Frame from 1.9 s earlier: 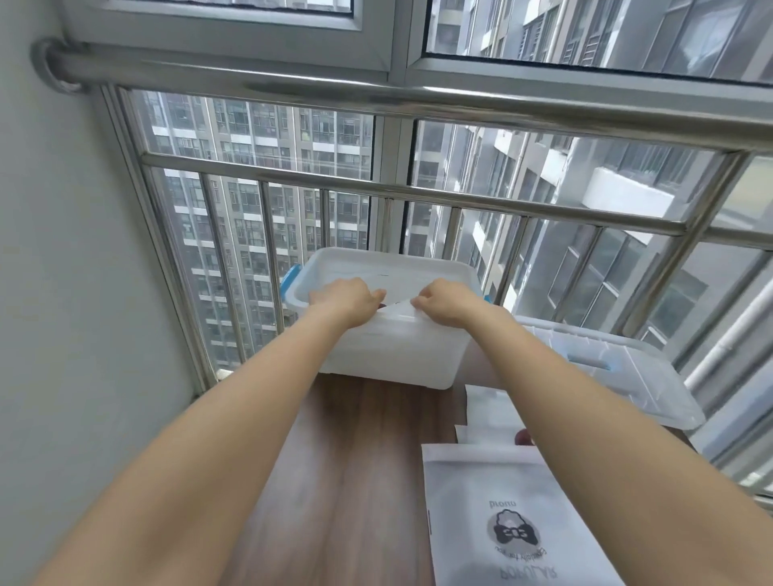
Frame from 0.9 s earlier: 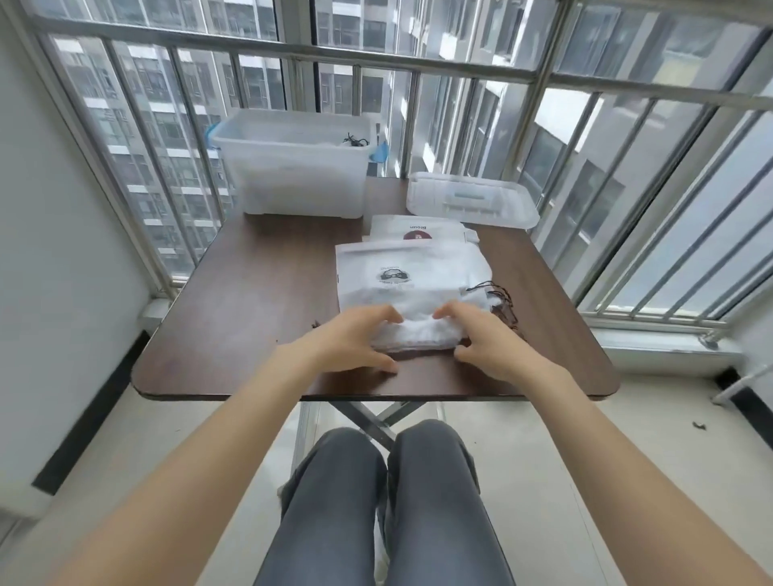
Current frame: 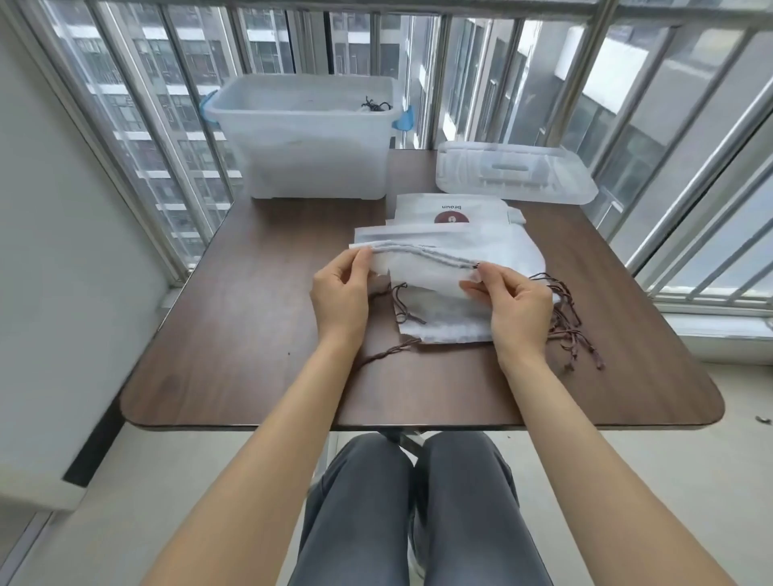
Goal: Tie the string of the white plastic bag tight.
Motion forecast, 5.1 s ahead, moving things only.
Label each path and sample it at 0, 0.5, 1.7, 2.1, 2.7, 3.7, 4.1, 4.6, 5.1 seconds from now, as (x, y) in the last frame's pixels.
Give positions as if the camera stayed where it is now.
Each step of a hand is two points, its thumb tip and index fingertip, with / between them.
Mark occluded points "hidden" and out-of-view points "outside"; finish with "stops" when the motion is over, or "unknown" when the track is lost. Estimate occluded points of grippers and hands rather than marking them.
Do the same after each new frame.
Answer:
white drawstring bag with black cartoon print: (420, 257) (425, 263) (425, 259) (416, 264) (413, 264) (411, 263) (418, 266) (409, 248) (407, 249)
left hand: (368, 248)/(382, 251) (349, 249)/(368, 245) (398, 272)/(370, 290) (364, 262)/(356, 286) (335, 267)/(335, 285) (312, 267)/(317, 283) (367, 281)/(370, 298) (402, 275)/(415, 276) (397, 271)/(406, 273)
right hand: (481, 266)/(469, 271) (501, 258)/(492, 249) (442, 282)/(460, 287) (447, 287)/(450, 286) (455, 285)/(460, 286) (485, 274)/(480, 282) (459, 279)/(460, 296) (428, 273)/(422, 271) (401, 294)/(401, 299)

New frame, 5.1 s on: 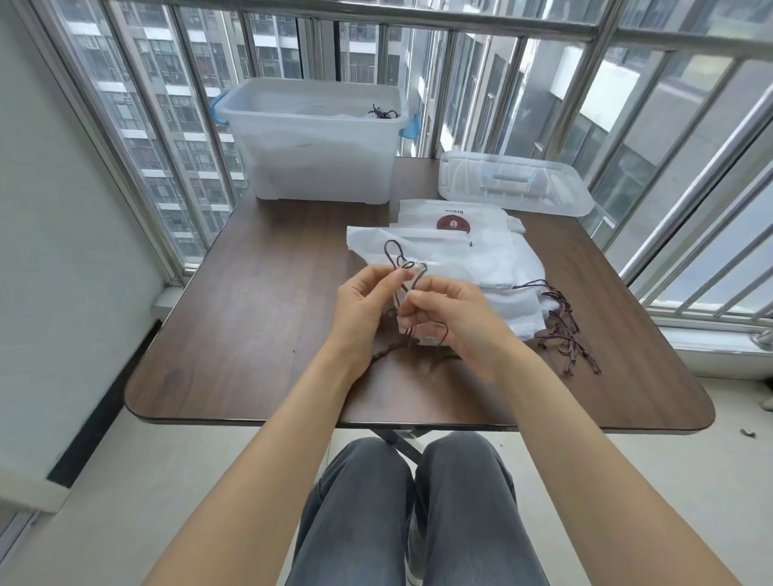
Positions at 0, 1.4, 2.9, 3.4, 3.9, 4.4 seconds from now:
white drawstring bag with black cartoon print: (408, 254) (413, 263) (420, 269) (415, 263) (404, 260) (403, 260)
left hand: (403, 273)/(412, 276) (357, 251)/(361, 274) (404, 278)/(395, 297) (404, 252)/(421, 262) (407, 288)/(427, 277) (413, 286)/(429, 268)
right hand: (407, 295)/(407, 300) (442, 288)/(441, 292) (449, 283)/(453, 295) (455, 266)/(451, 277) (457, 254)/(450, 250) (437, 276)/(423, 265)

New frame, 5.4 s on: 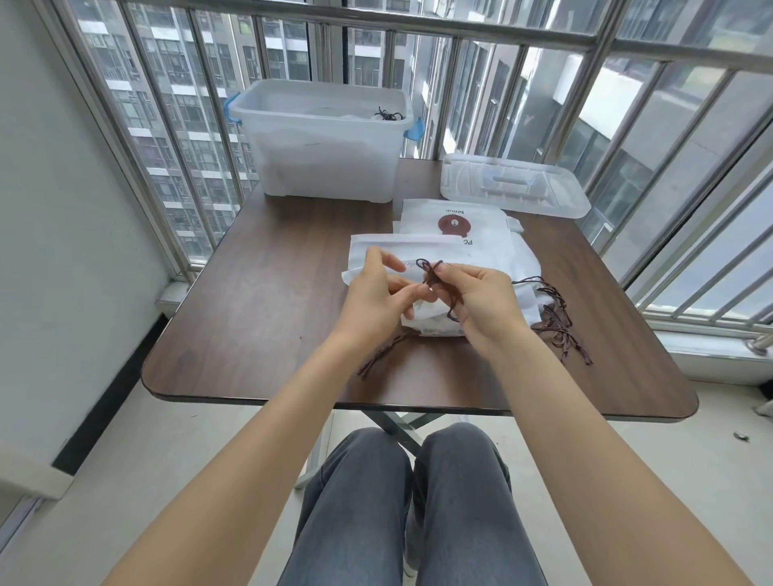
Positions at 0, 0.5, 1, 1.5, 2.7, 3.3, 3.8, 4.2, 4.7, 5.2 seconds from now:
white drawstring bag with black cartoon print: (408, 259) (409, 257) (409, 258) (411, 260) (412, 286) (412, 293) (414, 294) (408, 291) (416, 273) (398, 196)
left hand: (426, 284)/(402, 272) (426, 279)/(407, 273) (418, 284)/(402, 273) (424, 269)/(398, 258) (396, 286)/(404, 283) (362, 294)/(377, 287) (371, 292)/(381, 289) (387, 293)/(394, 294) (360, 227)/(345, 251) (402, 197)/(414, 247)
right hand: (433, 267)/(426, 276) (428, 274)/(419, 278) (440, 269)/(430, 271) (428, 277)/(427, 269) (432, 299)/(435, 303) (452, 300)/(456, 310) (460, 301)/(464, 311) (407, 323)/(410, 286) (455, 275)/(456, 264) (452, 155)/(454, 141)

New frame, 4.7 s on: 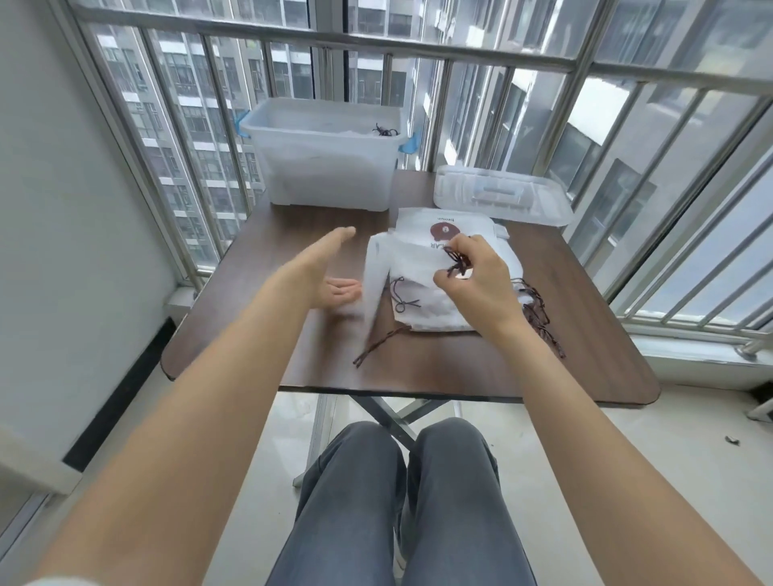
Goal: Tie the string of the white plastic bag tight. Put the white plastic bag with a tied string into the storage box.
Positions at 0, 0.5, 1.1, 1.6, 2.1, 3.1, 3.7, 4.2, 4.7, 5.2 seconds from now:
white drawstring bag with black cartoon print: (405, 272) (389, 207) (352, 95) (331, 124) (338, 149) (355, 130) stops
white drawstring bag with brown bear print: (451, 242) (451, 242) (451, 242) (451, 242) (451, 242) (452, 260) stops
left hand: (357, 231)/(343, 254) (393, 205)/(404, 249) (309, 105)/(301, 89) (262, 105)/(288, 98) (287, 133)/(282, 133) (413, 263)/(427, 250) (405, 238)/(409, 238) (390, 244)/(389, 251) (391, 260)/(398, 252) (432, 263)/(411, 260)
right hand: (440, 273)/(440, 264) (434, 169)/(435, 158) (402, 87)/(395, 84) (384, 121)/(379, 132) (371, 138)/(375, 140) (489, 277)/(472, 256) (490, 253)/(495, 259) (496, 258)/(497, 268) (514, 264)/(516, 262) (474, 262)/(493, 258)

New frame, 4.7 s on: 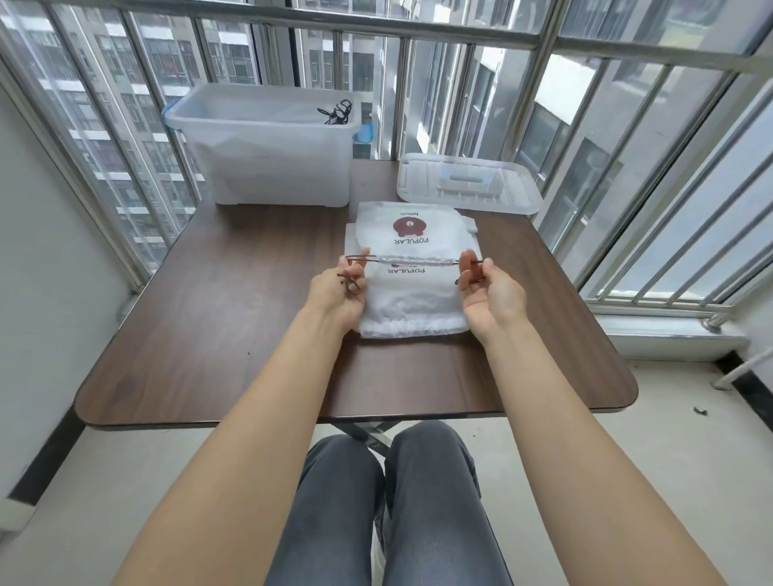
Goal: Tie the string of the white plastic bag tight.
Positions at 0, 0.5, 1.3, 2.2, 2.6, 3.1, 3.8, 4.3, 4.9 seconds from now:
white drawstring bag with brown bear print: (412, 255) (411, 256) (404, 250) (402, 254) (401, 251) stops
left hand: (349, 265)/(355, 256) (392, 268)/(369, 265) (345, 249)/(320, 276) (342, 264)/(317, 290) (372, 285)/(383, 303) (423, 242)/(434, 247) (415, 260)/(430, 255) (353, 273)/(371, 260) (355, 244)/(349, 266)
right hand: (481, 263)/(483, 261) (438, 264)/(458, 258) (447, 258)/(464, 281) (446, 273)/(461, 292) (430, 258)/(425, 285) (402, 271)/(398, 281) (411, 279)/(404, 290) (417, 269)/(414, 279) (425, 265)/(424, 278)

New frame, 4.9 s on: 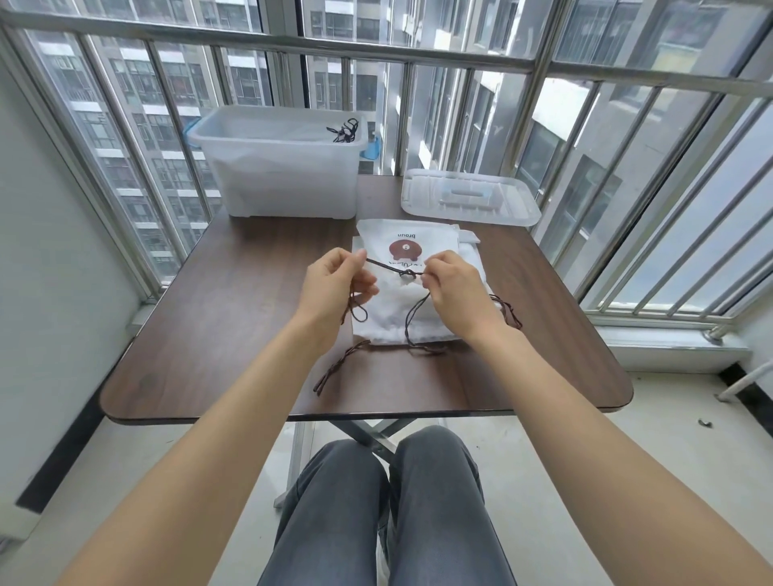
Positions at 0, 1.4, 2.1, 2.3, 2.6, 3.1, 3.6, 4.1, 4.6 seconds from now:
left hand: (363, 251)/(358, 272) (368, 265)/(362, 277) (414, 268)/(430, 247) (412, 267)/(432, 247) (414, 271)/(436, 249) (418, 270)/(440, 253) (412, 275)/(403, 266) (414, 266)/(402, 260) (405, 256)/(395, 251)
right hand: (429, 272)/(427, 284) (447, 267)/(444, 274) (433, 248)/(432, 258) (430, 253)/(423, 266) (428, 261)/(424, 259) (425, 266)/(415, 267) (435, 258)/(426, 260) (420, 274)/(415, 266) (416, 261)/(416, 261)

